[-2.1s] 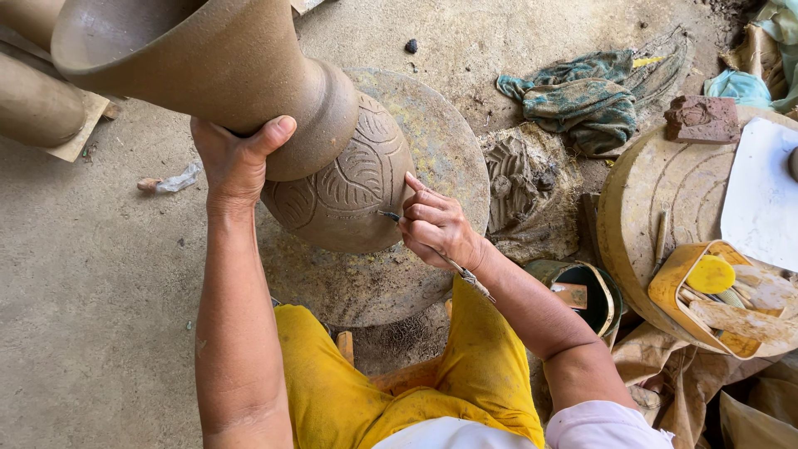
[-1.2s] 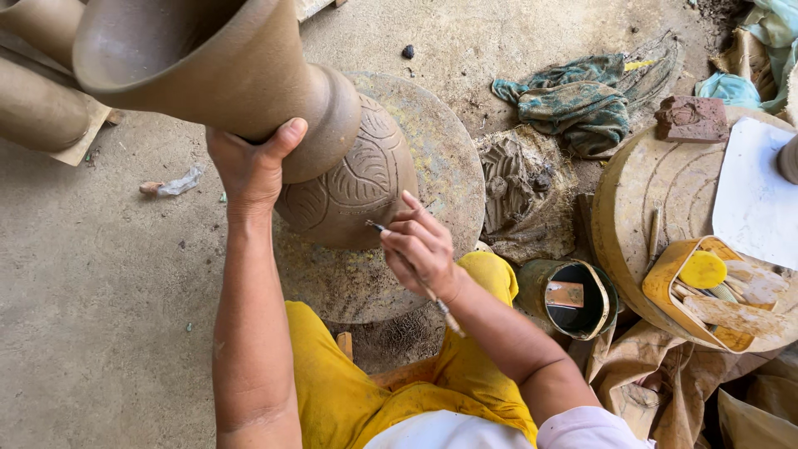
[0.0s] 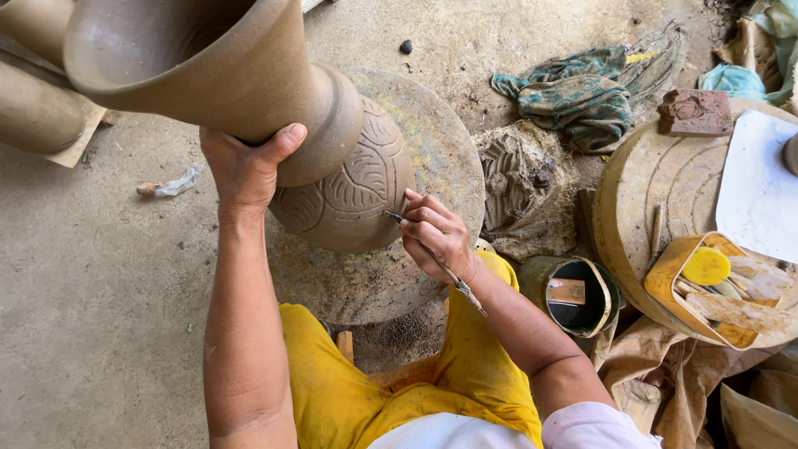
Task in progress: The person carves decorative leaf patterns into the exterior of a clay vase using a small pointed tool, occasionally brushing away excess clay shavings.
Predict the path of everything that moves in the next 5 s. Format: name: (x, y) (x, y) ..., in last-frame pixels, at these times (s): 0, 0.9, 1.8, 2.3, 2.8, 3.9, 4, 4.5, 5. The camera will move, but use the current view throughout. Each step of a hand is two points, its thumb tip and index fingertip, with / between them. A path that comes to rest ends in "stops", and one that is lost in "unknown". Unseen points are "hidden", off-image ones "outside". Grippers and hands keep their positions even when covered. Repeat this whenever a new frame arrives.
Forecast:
thin pointed carving tool: (438, 261) (451, 245) (382, 286) (413, 259) (442, 233) (400, 273) (398, 273) (402, 281) (408, 283)
left hand: (299, 129)/(254, 82) (299, 126)/(249, 79) (299, 120)/(225, 86) (298, 125)/(227, 87) (287, 127)/(228, 86) (301, 125)/(238, 85) (305, 126)/(238, 86) (314, 133)/(246, 90) (321, 137)/(258, 98)
right hand: (403, 226)/(405, 225) (410, 213)/(418, 219) (354, 244)/(346, 237) (421, 219)/(411, 203) (408, 198)/(412, 207) (370, 236)/(378, 240) (367, 236)/(373, 239) (373, 244)/(377, 247) (372, 239)/(378, 244)

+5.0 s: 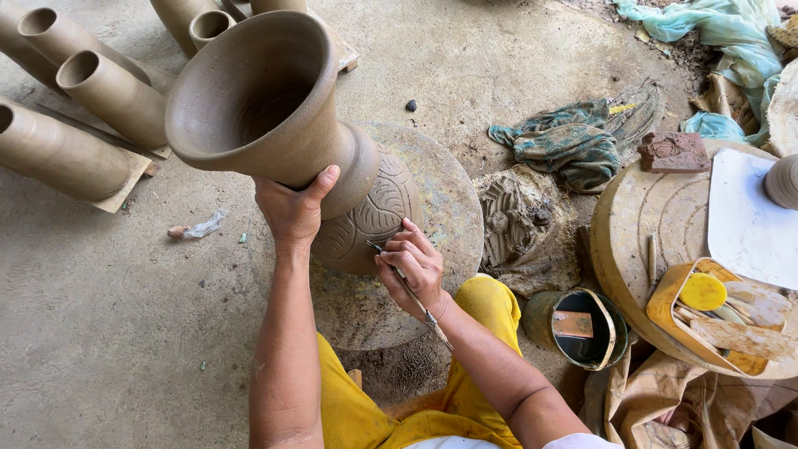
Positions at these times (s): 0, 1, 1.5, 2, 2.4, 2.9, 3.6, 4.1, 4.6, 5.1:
large carved clay vase: (308, 151) (305, 152) (289, 150) (288, 153) (284, 142) (267, 149) (263, 150) (269, 147) stops
thin pointed carving tool: (411, 293) (455, 274) (407, 260) (434, 201) (436, 235) (419, 228) (411, 232) (414, 241) (412, 249) (411, 257)
left hand: (335, 168)/(285, 140) (331, 172)/(291, 140) (317, 171)/(274, 141) (322, 186)/(284, 142) (313, 163)/(271, 127) (298, 167)/(252, 142) (295, 167)/(245, 142) (300, 166)/(251, 142) (303, 163)/(253, 141) (301, 158)/(252, 139)
right hand: (378, 255)/(384, 258) (423, 235)/(423, 236) (394, 223)/(389, 189) (434, 165)/(418, 152) (405, 203)/(410, 203) (390, 195)/(394, 197) (385, 196)/(389, 196) (392, 203)/(395, 206) (390, 208)/(394, 214) (391, 216)/(396, 222)

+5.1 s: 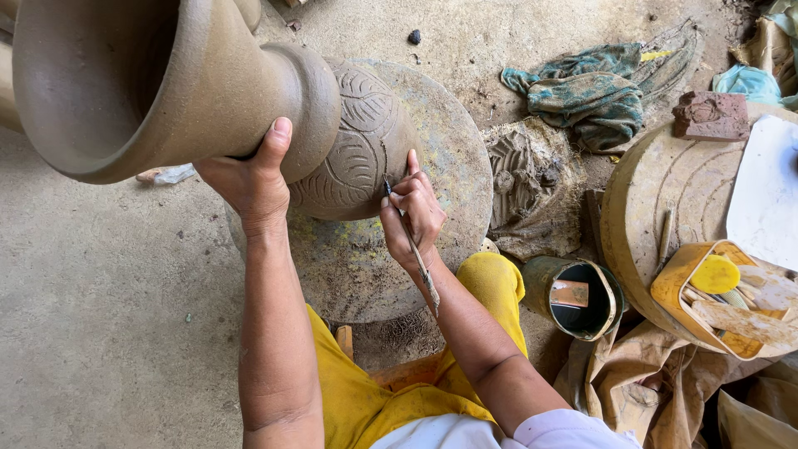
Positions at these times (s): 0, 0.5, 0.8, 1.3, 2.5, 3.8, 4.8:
large carved clay vase: (237, 102) (231, 90) (227, 87) (228, 82) (227, 84) (268, 123) (224, 117)
thin pointed carving tool: (413, 247) (410, 245) (410, 247) (413, 253) (376, 259) (418, 270) (436, 180)
left hand: (281, 123)/(218, 91) (273, 113)/(202, 83) (267, 111)/(188, 87) (269, 106)/(183, 87) (267, 112)/(198, 81) (294, 164)/(242, 103) (242, 161)/(180, 110)
right hand: (392, 195)/(398, 205) (390, 197)/(395, 207) (388, 201)/(395, 212) (391, 200)/(399, 217) (358, 237)/(362, 201) (401, 227)/(388, 196) (383, 159)/(389, 161)

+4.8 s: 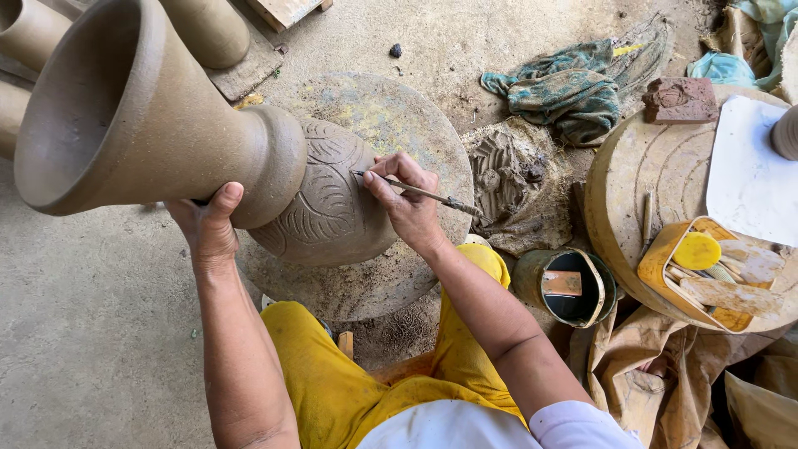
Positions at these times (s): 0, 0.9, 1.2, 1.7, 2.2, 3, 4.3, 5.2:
large carved clay vase: (214, 150) (225, 143) (228, 136) (240, 130) (268, 124) (260, 122) (241, 127) (235, 133)
thin pointed carving tool: (418, 191) (433, 219) (436, 248) (441, 252) (399, 280) (403, 271) (416, 257) (424, 258)
left hand: (233, 189)/(174, 146) (245, 174)/(202, 137) (246, 164)/(190, 129) (265, 160)/(224, 121) (304, 142)/(229, 117) (292, 146)/(213, 117) (264, 153)/(198, 115) (257, 161)/(210, 125)
right hand: (366, 175)/(372, 176) (387, 198)/(393, 203) (391, 219)/(401, 228) (397, 222)/(405, 224) (360, 232)/(371, 238) (361, 227)/(370, 233) (368, 231)/(377, 229) (373, 233)/(382, 233)

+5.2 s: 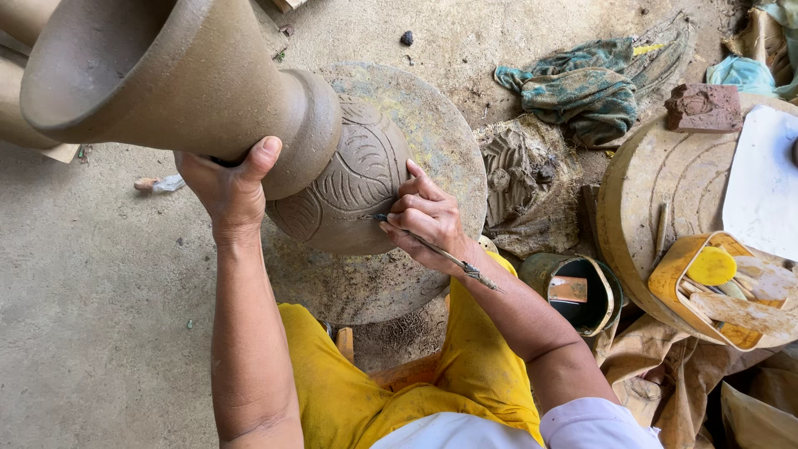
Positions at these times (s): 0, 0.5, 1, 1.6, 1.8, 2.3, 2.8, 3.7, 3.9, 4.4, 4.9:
large carved clay vase: (247, 107) (249, 103) (249, 103) (246, 103) (244, 102) (245, 103) (255, 111) (255, 114) (251, 113) (251, 116) (277, 125)
thin pointed carving tool: (438, 251) (446, 247) (449, 248) (455, 246) (459, 245) (462, 244) (392, 284) (445, 263) (453, 257) (466, 243) (383, 281)
left hand: (270, 139)/(220, 98) (271, 141)/(226, 95) (271, 142)/(223, 90) (269, 144)/(221, 94) (265, 141)/(223, 96) (270, 144)/(227, 96) (286, 147)/(227, 108) (285, 152)/(237, 108) (280, 153)/(233, 108) (281, 153)/(223, 104) (313, 156)/(237, 114)
right hand: (385, 222)/(395, 222) (392, 224)/(402, 222) (396, 222)/(410, 223) (402, 219)/(414, 221) (408, 216)/(420, 220) (414, 213)/(426, 219) (360, 232)/(365, 239) (401, 222)/(412, 228) (408, 217)/(422, 223) (430, 197)/(427, 204) (381, 225)/(388, 193)

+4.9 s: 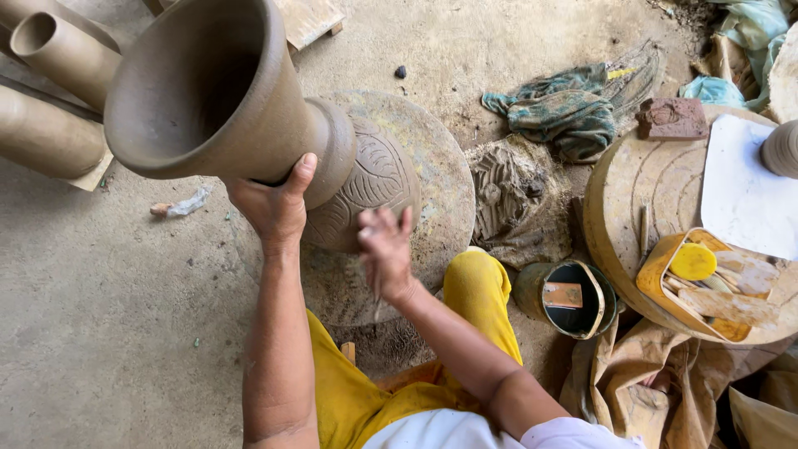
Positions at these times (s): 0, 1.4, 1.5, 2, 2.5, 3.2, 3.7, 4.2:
large carved clay vase: (277, 132) (255, 127) (255, 126) (259, 113) (256, 117) (244, 118) (235, 121) (229, 120)
thin pointed carving tool: (378, 277) (430, 198) (431, 197) (418, 195) (418, 203) (412, 216) (408, 221) (404, 228)
left hand: (309, 157)/(243, 125) (292, 159)/(238, 117) (293, 158)/(243, 119) (300, 138)/(249, 105) (293, 141)/(239, 113) (280, 143)/(227, 114) (270, 144)/(213, 118) (264, 143)/(199, 123)
right hand: (374, 225)/(379, 195) (393, 168)/(397, 167) (391, 168)/(395, 167) (390, 162)/(393, 161) (391, 169)/(397, 174) (387, 179)/(391, 184) (380, 183)/(384, 189) (380, 190)/(386, 196)

